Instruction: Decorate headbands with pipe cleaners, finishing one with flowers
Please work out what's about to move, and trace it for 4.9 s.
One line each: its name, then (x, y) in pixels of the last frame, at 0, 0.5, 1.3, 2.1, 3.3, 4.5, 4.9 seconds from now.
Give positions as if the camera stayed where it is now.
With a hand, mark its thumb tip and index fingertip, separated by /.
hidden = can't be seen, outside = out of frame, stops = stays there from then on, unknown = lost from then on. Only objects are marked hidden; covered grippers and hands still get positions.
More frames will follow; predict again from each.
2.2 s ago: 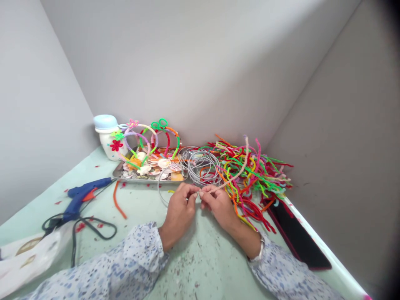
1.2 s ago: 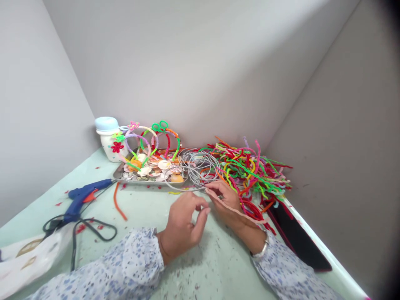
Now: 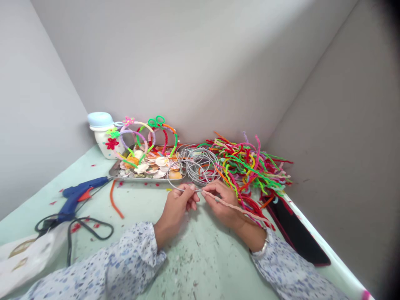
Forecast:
thin silver headband: (169, 170) (169, 170) (169, 167) (177, 165) (195, 171) (167, 158) (168, 158)
pale pink pipe cleaner: (236, 208) (233, 197) (232, 192) (233, 187) (233, 186) (228, 181) (229, 182)
left hand: (195, 186)/(197, 198) (196, 187)/(196, 189) (195, 188)/(194, 188) (196, 188)/(196, 188) (200, 191)/(200, 192) (195, 185)/(194, 186) (194, 185)/(193, 186)

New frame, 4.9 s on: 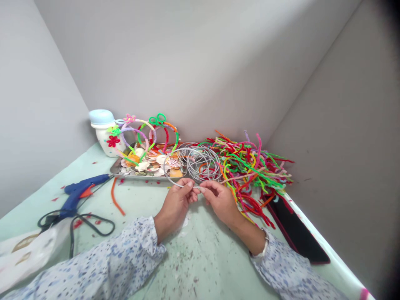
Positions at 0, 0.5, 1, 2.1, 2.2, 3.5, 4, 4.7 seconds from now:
thin silver headband: (169, 155) (168, 155) (174, 155) (182, 157) (180, 156) (173, 154) (174, 153) (179, 154)
pale pink pipe cleaner: (230, 180) (231, 180) (229, 180) (202, 196) (202, 196) (200, 196) (203, 199) (207, 198)
right hand: (202, 188)/(200, 188) (203, 187)/(202, 187) (202, 188)/(203, 194) (203, 189)/(205, 195) (204, 189)/(204, 195) (201, 193)/(200, 189) stops

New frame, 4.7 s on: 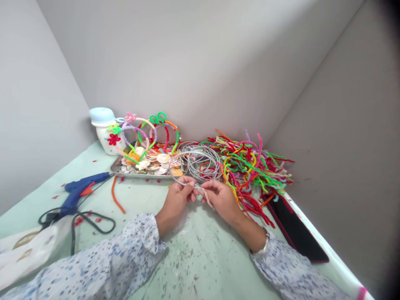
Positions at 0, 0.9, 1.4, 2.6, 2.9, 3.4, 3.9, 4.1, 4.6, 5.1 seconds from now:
thin silver headband: (179, 152) (184, 156) (191, 163) (179, 152) (172, 151) (171, 152) (171, 151) (172, 151) (175, 150) (178, 150)
pale pink pipe cleaner: (207, 197) (209, 196) (211, 195) (209, 183) (206, 178) (209, 194) (209, 192) (209, 192) (209, 191) (203, 191)
right hand: (201, 189)/(202, 188) (201, 188)/(201, 188) (202, 189)/(201, 191) (205, 185)/(203, 182) (207, 185)/(207, 180) (203, 191)/(199, 188) stops

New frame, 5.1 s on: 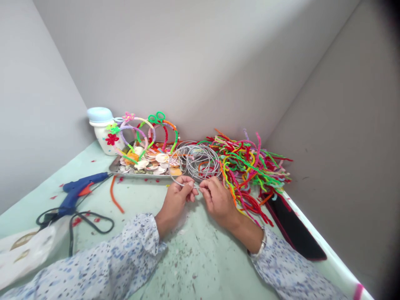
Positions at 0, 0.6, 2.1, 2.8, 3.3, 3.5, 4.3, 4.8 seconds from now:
thin silver headband: (177, 150) (177, 151) (184, 158) (185, 161) (185, 160) (185, 160) (185, 160) (177, 154)
pale pink pipe cleaner: (202, 191) (202, 192) (209, 208) (213, 206) (213, 207) (215, 206) (215, 206) (212, 209)
right hand: (203, 189)/(200, 188) (203, 189)/(199, 188) (200, 184)/(202, 192) (201, 187)/(202, 196) (201, 188)/(203, 194) (201, 188)/(203, 196) (201, 189)/(204, 195) (201, 189)/(197, 187)

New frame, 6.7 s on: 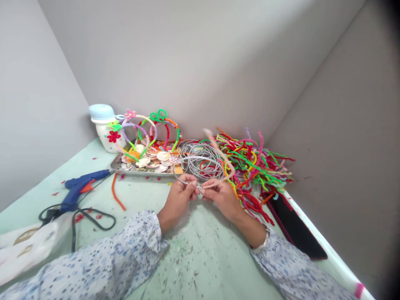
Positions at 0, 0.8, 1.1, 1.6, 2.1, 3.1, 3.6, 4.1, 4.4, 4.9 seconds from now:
thin silver headband: (186, 157) (185, 155) (186, 158) (187, 160) (189, 162) (180, 153) (178, 151) (178, 151) (177, 150) (173, 156)
pale pink pipe cleaner: (229, 166) (225, 165) (227, 167) (227, 169) (233, 169) (216, 164) (216, 158) (212, 158) (210, 153) (203, 159)
left hand: (199, 181)/(198, 182) (197, 180)/(196, 181) (198, 181)/(197, 182) (198, 180)/(196, 182) (199, 181)/(198, 183) (196, 180)/(195, 181) (196, 180)/(194, 181) (196, 180)/(194, 180) (197, 179)/(196, 181) (206, 186)/(210, 186)
right hand: (201, 190)/(202, 189) (201, 189)/(201, 187) (202, 189)/(201, 189) (202, 188)/(202, 187) (204, 189)/(203, 191) (201, 188)/(202, 187) (200, 188)/(200, 185) (200, 187)/(200, 184) (206, 183)/(204, 181) (211, 177)/(205, 184)

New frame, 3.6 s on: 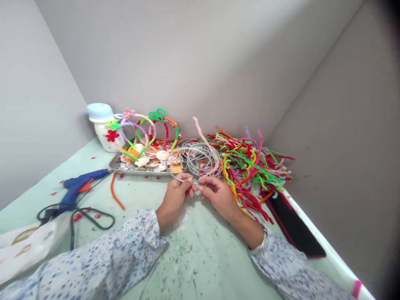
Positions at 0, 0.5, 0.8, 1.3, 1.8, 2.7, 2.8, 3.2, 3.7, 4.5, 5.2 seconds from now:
thin silver headband: (177, 150) (177, 150) (176, 149) (172, 155) (170, 159) (230, 128) (229, 131) (214, 150) (209, 151) stops
pale pink pipe cleaner: (215, 157) (211, 156) (209, 151) (202, 157) (199, 159) (206, 159) (208, 161) (200, 164) (199, 162) stops
left hand: (195, 179)/(193, 180) (195, 178)/(193, 179) (196, 178)/(195, 180) (205, 184)/(209, 184) (207, 187)/(211, 189) (208, 180)/(206, 176) (208, 180)/(206, 177) (202, 182)/(203, 186) stops
right hand: (199, 187)/(199, 184) (199, 186)/(199, 183) (205, 182)/(203, 180) (210, 175)/(204, 183) (210, 177)/(202, 182) (239, 159)/(228, 163) (236, 163)/(225, 168) (221, 176)/(213, 180) (212, 176)/(208, 180) stops

